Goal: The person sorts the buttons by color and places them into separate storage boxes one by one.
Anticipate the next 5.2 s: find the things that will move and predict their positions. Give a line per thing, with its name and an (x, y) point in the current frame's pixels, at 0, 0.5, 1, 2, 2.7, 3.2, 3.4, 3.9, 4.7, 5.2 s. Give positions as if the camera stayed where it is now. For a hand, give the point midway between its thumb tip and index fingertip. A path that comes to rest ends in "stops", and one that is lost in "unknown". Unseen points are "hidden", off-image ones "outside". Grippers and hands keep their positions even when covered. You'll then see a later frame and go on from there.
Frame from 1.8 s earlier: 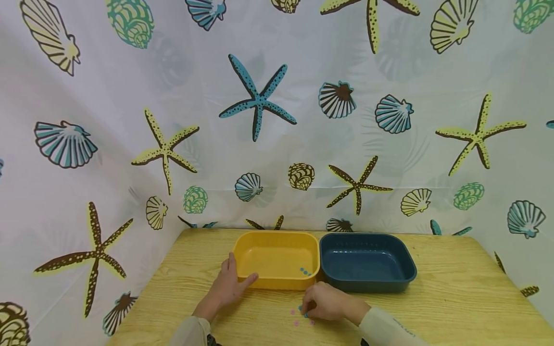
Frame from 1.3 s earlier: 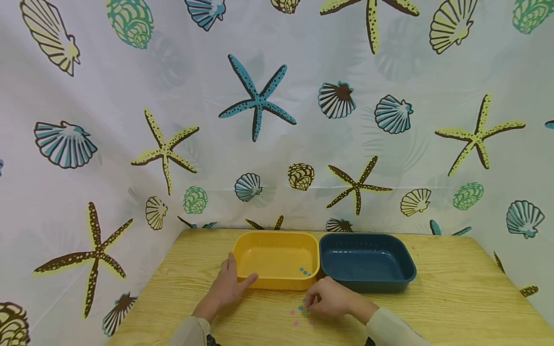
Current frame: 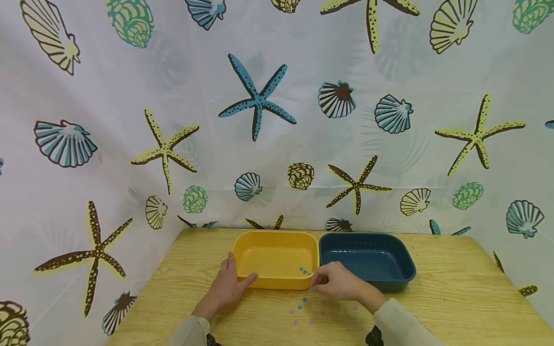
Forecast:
small blue button: (312, 289) (309, 278) (305, 269) (306, 260) (307, 255) (306, 252) (306, 252) (309, 267) stops
right hand: (294, 277) (292, 267) (289, 259) (288, 249) (289, 246) (289, 243) (289, 243) (290, 242) (291, 256) (290, 276)

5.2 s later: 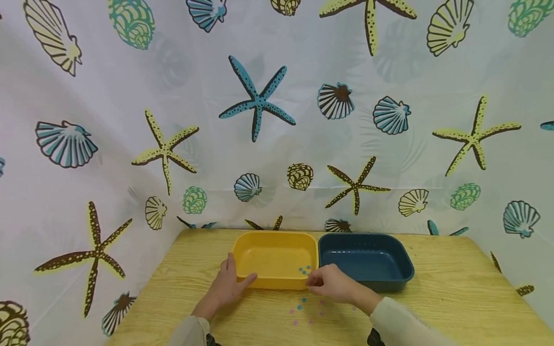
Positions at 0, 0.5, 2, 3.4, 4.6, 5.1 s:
small blue button: (304, 300) (304, 300) (304, 302) (303, 313) (304, 310) (303, 299)
right hand: (290, 276) (289, 286) (287, 290) (287, 298) (290, 295) (288, 285)

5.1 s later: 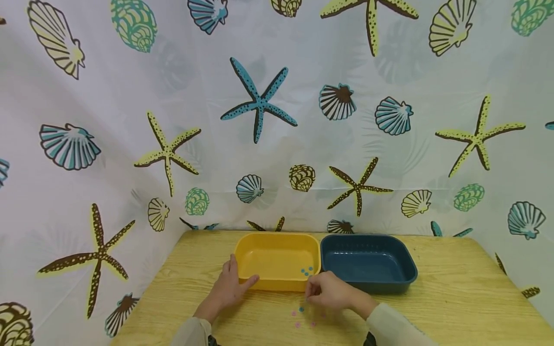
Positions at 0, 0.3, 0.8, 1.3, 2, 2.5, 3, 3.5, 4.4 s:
small blue button: (306, 301) (307, 290) (308, 276) (304, 267) (303, 262) (304, 258) (304, 255) (301, 257) (298, 271)
right hand: (290, 287) (290, 276) (292, 262) (288, 257) (286, 251) (286, 248) (286, 246) (283, 247) (290, 248)

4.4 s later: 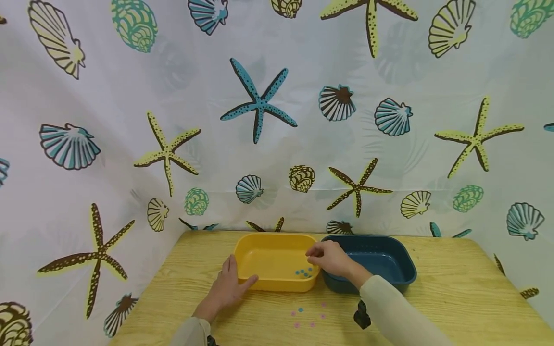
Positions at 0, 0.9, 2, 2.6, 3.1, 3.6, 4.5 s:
right hand: (290, 249) (291, 282) (285, 293) (285, 296) stops

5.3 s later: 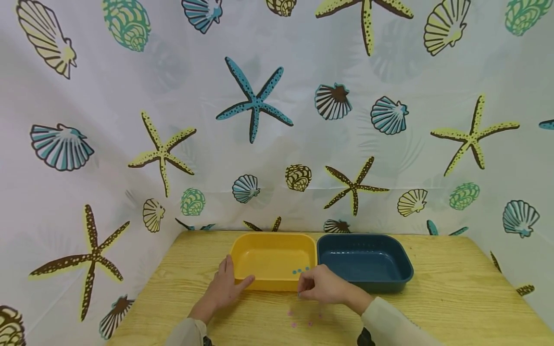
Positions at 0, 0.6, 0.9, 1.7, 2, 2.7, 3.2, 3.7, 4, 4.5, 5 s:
small blue button: (299, 295) (294, 276) (293, 271) (296, 259) (297, 256) (298, 252) (300, 263) stops
right hand: (282, 283) (278, 265) (278, 261) (279, 250) (280, 248) (281, 244) (281, 242) (285, 244) (293, 250) (312, 255) (342, 255)

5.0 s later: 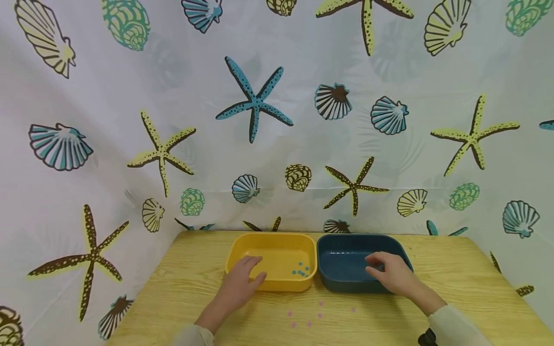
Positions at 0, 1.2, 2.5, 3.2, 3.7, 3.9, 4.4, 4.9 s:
small pink button: (290, 313) (289, 312) (293, 306) (312, 278) (321, 267) (323, 264) (323, 257) (323, 255)
left hand: (253, 256) (279, 297) (279, 294) (297, 268) (304, 258) (306, 255) (305, 248) (306, 247)
right hand: (342, 255) (370, 256) stops

